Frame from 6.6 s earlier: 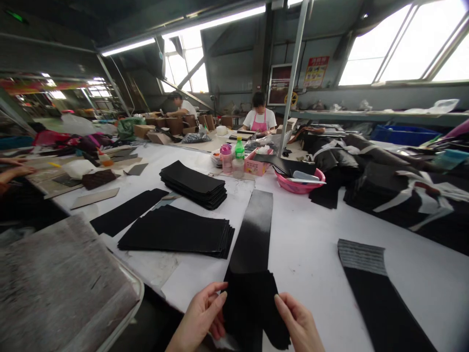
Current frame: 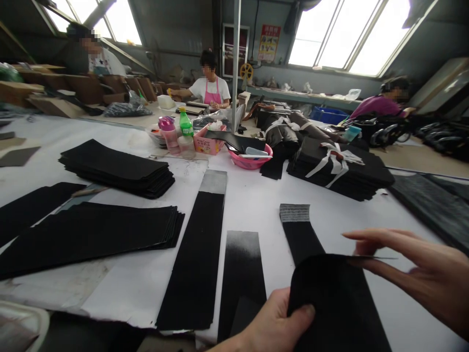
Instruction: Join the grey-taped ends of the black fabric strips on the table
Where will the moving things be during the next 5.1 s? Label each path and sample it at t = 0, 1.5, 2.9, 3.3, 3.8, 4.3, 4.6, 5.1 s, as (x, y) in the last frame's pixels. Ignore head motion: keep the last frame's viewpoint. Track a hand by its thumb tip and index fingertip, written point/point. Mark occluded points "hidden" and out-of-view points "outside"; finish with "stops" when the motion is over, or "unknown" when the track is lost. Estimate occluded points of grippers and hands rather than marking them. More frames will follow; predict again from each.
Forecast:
matte black fabric strip with grey end: (337, 305) (246, 266) (244, 259) (246, 260) (246, 260) (246, 261) stops
left hand: (319, 306)/(330, 310) (231, 243)/(227, 257) (227, 239)/(224, 250) stops
right hand: (351, 261)/(345, 239) (259, 236)/(265, 247) (256, 235)/(261, 244) stops

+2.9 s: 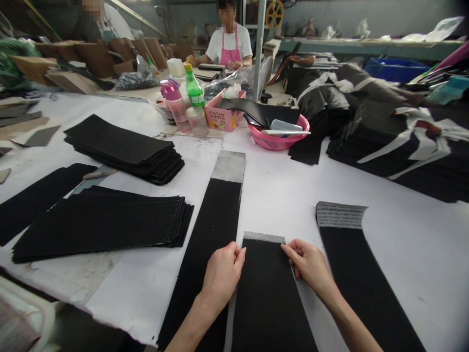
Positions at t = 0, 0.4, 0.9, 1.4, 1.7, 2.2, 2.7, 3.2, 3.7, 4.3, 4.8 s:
matte black fabric strip with grey end: (269, 301) (269, 301) (269, 301) (269, 302) (268, 303) (267, 305) (267, 304) (266, 306) (270, 314) (272, 322) (274, 326)
left hand: (243, 248)/(239, 263) (245, 249)/(241, 263) (244, 249)/(241, 263) (245, 249)/(241, 263) (244, 249)/(240, 262) (244, 250)/(240, 263) (244, 251)/(240, 262) (245, 251)/(240, 262) (245, 255)/(248, 250) (252, 259)/(263, 244) (251, 252)/(262, 246)
right hand: (283, 245)/(289, 257) (285, 245)/(289, 256) (284, 245)/(289, 256) (283, 245)/(289, 256) (283, 245)/(288, 256) (284, 245)/(288, 256) (285, 244)/(288, 256) (285, 245)/(289, 256) (285, 246)/(295, 254) (281, 268)/(272, 258) (275, 244)/(271, 243)

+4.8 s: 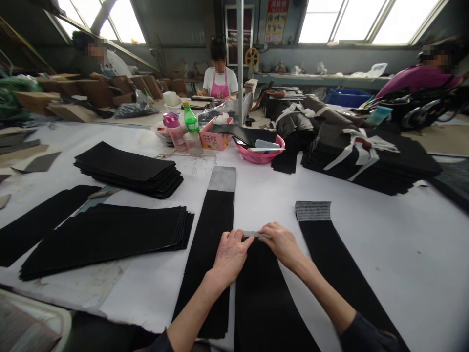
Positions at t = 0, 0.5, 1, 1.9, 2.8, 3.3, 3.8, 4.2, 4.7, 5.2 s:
matte black fabric strip with grey end: (267, 298) (266, 297) (265, 296) (264, 294) (265, 292) (265, 294) (265, 292) stops
left hand: (245, 244)/(254, 239) (245, 237)/(249, 231) (247, 237)/(251, 235) (248, 240)/(255, 234) (249, 241)/(261, 233) (249, 241)/(260, 233) (243, 237)/(246, 237) stops
right hand: (263, 236)/(261, 235) (257, 236)/(257, 232) (258, 235)/(258, 236) (261, 236)/(257, 236) (271, 237)/(264, 236) (271, 235)/(264, 231) (260, 239)/(250, 233) stops

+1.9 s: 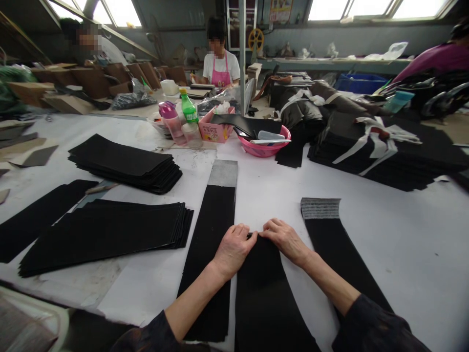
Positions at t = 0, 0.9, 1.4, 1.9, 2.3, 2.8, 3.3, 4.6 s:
matte black fabric strip with grey end: (266, 297) (267, 295) (267, 298) (267, 295) (267, 293) (266, 292) (267, 292) (274, 320)
left hand: (250, 239)/(257, 232) (250, 240)/(263, 232) (250, 240)/(262, 232) (244, 236)/(247, 235) (241, 237)/(247, 232) (239, 239)/(245, 233) (241, 240)/(247, 232) (249, 245)/(247, 251)
right hand: (264, 235)/(258, 235) (274, 236)/(267, 235) (274, 234)/(266, 230) (262, 238)/(251, 232) (264, 237)/(250, 232) (262, 236)/(246, 230) (260, 236)/(249, 232) (286, 248)/(286, 252)

